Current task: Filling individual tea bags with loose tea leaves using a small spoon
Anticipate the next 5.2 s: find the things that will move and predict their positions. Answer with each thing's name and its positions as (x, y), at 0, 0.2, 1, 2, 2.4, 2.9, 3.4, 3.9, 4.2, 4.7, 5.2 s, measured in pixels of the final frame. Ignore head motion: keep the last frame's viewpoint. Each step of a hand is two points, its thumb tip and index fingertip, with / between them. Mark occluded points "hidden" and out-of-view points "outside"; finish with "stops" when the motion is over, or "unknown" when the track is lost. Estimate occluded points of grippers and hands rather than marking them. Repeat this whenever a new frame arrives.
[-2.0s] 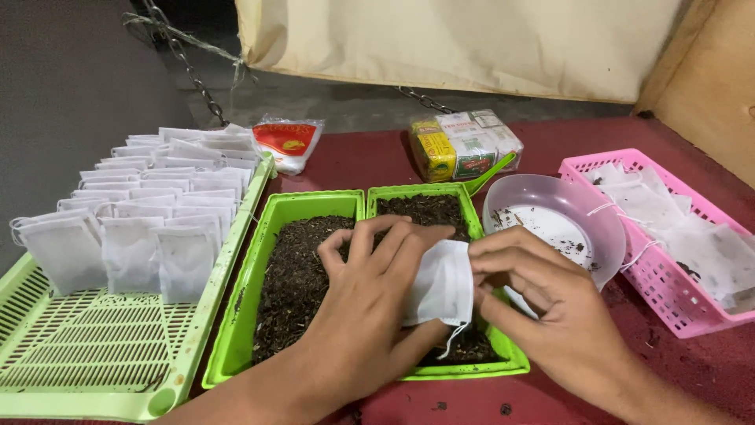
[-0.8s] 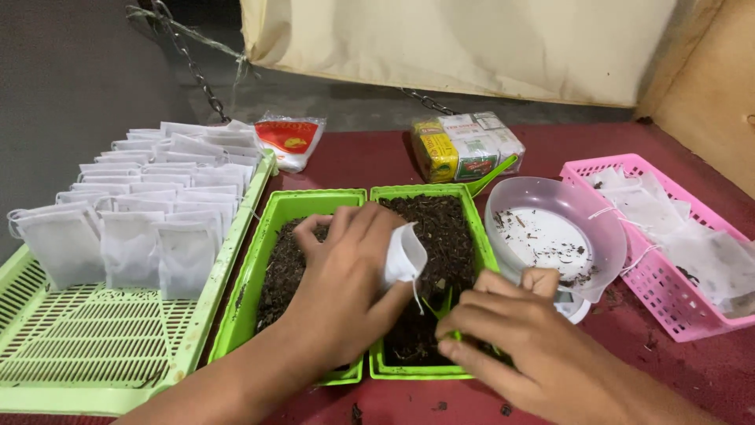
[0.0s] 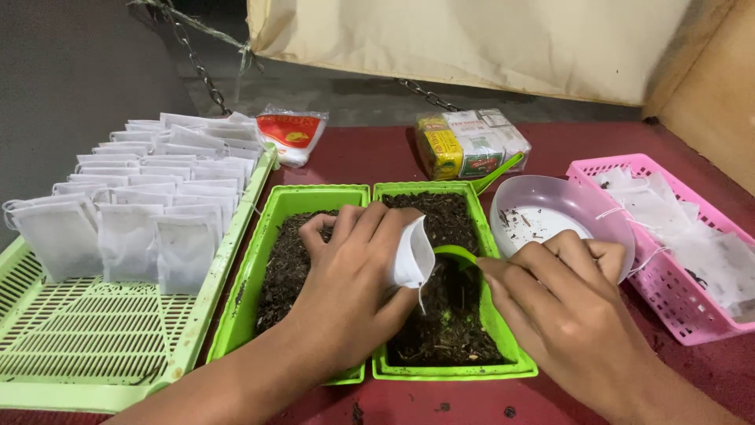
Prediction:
white drawstring tea bag: (409, 255) (409, 255) (412, 262) (434, 290) (425, 283) (410, 260) (401, 258) (402, 262) (418, 283) (420, 285) (414, 272)
green plastic spoon: (465, 255) (473, 237) (471, 278) (471, 275) (471, 274) (472, 271) (481, 249) (481, 253) (467, 272) (451, 290) (480, 226)
left hand: (409, 285)/(420, 227) (406, 287)/(423, 215) (410, 293)/(419, 232) (438, 318)/(446, 262) (416, 308)/(430, 259) (399, 299)/(412, 225) (399, 291)/(399, 231) (404, 295)/(402, 235) (417, 313)/(424, 261) (445, 308)/(455, 289) (392, 262)/(449, 254)
right hand: (489, 277)/(489, 275) (493, 283)/(485, 257) (494, 271)/(488, 272) (474, 305)/(463, 283) (505, 276)/(488, 233) (500, 263)/(506, 262) (540, 245)/(525, 239) (549, 244)/(524, 238) (517, 265)/(494, 251) (531, 345)/(488, 299) (516, 250)/(526, 256)

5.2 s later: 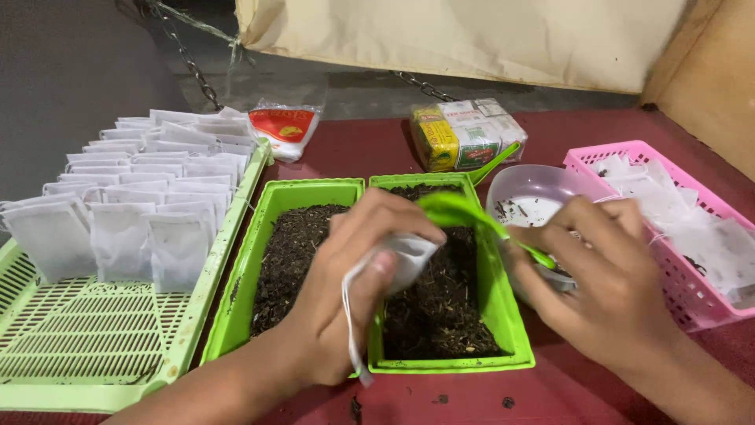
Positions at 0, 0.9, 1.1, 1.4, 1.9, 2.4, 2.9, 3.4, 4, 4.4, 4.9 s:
white drawstring tea bag: (403, 262) (434, 268) (454, 260) (455, 249) (460, 251) (467, 248) (465, 243) (476, 268) (566, 206) (551, 215) (551, 211)
green plastic spoon: (474, 216) hidden hidden hidden hidden hidden hidden hidden (468, 269) stops
left hand: (378, 252)/(440, 243) (457, 311)/(442, 250) (462, 316)/(449, 257) (454, 304)/(445, 297) (452, 290)/(443, 296) (453, 300)/(443, 305) (457, 291)/(468, 276) (461, 295)/(464, 283) (536, 192)/(562, 186) (538, 193)/(551, 157) (486, 317)/(487, 263)
right hand: (510, 238)/(520, 245) (470, 296)/(476, 303) (490, 275)/(493, 283) (487, 282)/(490, 280) (487, 286)/(493, 289) (482, 289)/(483, 265) (479, 286)/(465, 256) (485, 290)/(482, 271) (616, 192)/(602, 197) (598, 198)/(603, 205) (622, 168)/(603, 172)

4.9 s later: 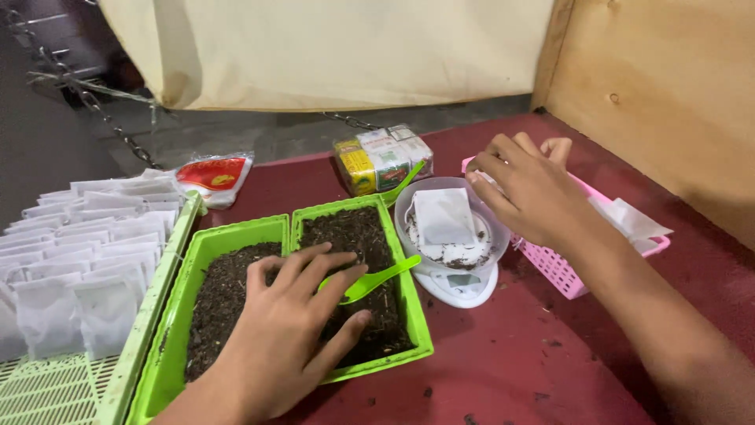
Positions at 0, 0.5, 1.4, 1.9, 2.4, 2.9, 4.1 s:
green plastic spoon: (377, 279) (377, 279) (370, 279) (374, 276) (363, 272) (366, 274) (377, 318)
left hand: (364, 318)/(364, 272) (342, 307)/(347, 298) (339, 304)/(343, 309) (338, 300)/(339, 313) (339, 305)/(338, 318) (341, 310)/(344, 289) (341, 343)/(366, 309)
right hand: (471, 175)/(468, 179) (468, 186)/(495, 175) (413, 287)/(409, 281) (419, 287)/(414, 271) (421, 291)/(402, 269) (418, 294)/(402, 275) (397, 355)/(380, 339)

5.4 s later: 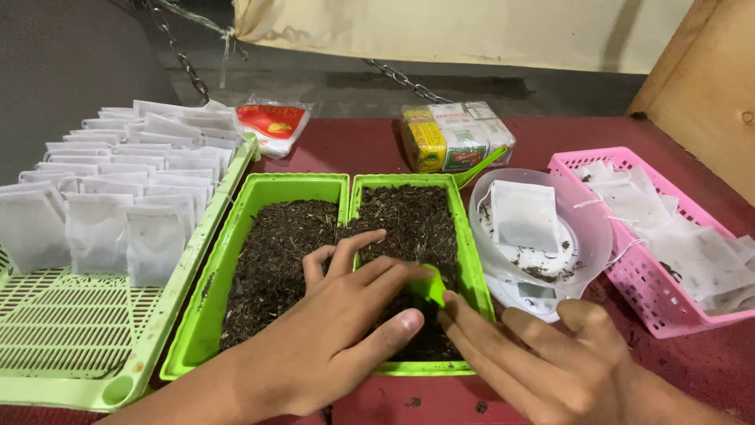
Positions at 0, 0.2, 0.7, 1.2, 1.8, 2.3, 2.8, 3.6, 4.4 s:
green plastic spoon: (434, 288) (435, 287) (432, 284) (437, 305) (435, 318) (428, 292) (439, 284) (435, 281) (436, 305)
left hand: (417, 318)/(434, 281) (419, 320)/(435, 279) (414, 307)/(433, 281) (422, 323)/(436, 303) (420, 324)/(433, 313) (412, 302)/(419, 290) (421, 327)/(439, 278) (416, 315)/(442, 258) (418, 316)/(442, 282)
right hand: (473, 354)/(442, 312) (467, 356)/(449, 314) (480, 362)/(449, 307) (485, 351)/(451, 324) (473, 382)/(446, 360) (493, 341)/(447, 306) (491, 316)/(460, 294) (494, 301)/(468, 274) (592, 201)/(574, 200)

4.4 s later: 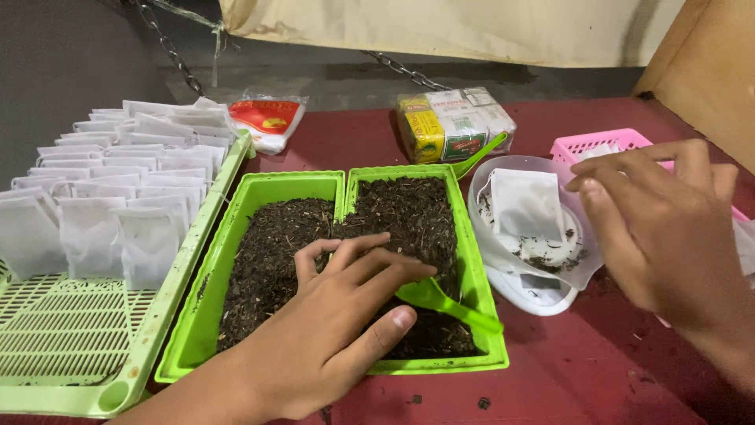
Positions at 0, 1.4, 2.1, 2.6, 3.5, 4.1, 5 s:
white drawstring tea bag: (526, 205) (398, 228) (66, 240) (43, 257) (74, 251) stops
white drawstring tea bag: hidden hidden hidden hidden hidden (675, 217) (690, 189)
left hand: (407, 314)/(434, 278) (359, 284)/(377, 224) (37, 250)/(25, 265) outside (6, 233)/outside (642, 203)/(637, 186) (663, 208)/(631, 156)
right hand: (591, 187)/(572, 186) (457, 232)/(425, 222) (99, 264)/(84, 241) (88, 267)/(72, 257) (669, 83)/(656, 89) (711, 223)/(675, 191) (748, 153)/(735, 156)

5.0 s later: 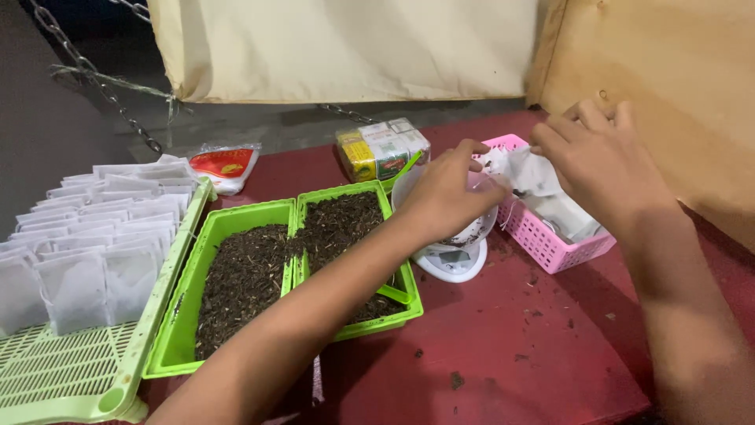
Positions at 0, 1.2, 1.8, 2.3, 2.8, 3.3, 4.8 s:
white drawstring tea bag: (526, 172) (325, 247) (338, 278) (353, 273) (345, 258) (352, 248) (362, 232)
left hand: (502, 186)/(487, 156) (330, 257)/(323, 247) (335, 276)/(345, 236) (322, 280)/(359, 229) (341, 255)/(345, 225) (329, 252)/(344, 215) (350, 258)/(349, 179)
right hand: (557, 144)/(550, 147) (395, 259)/(360, 258) (379, 287)/(349, 281) (381, 274)/(372, 262) (387, 264)/(354, 245) (400, 263)/(371, 244) (396, 268)/(385, 248)

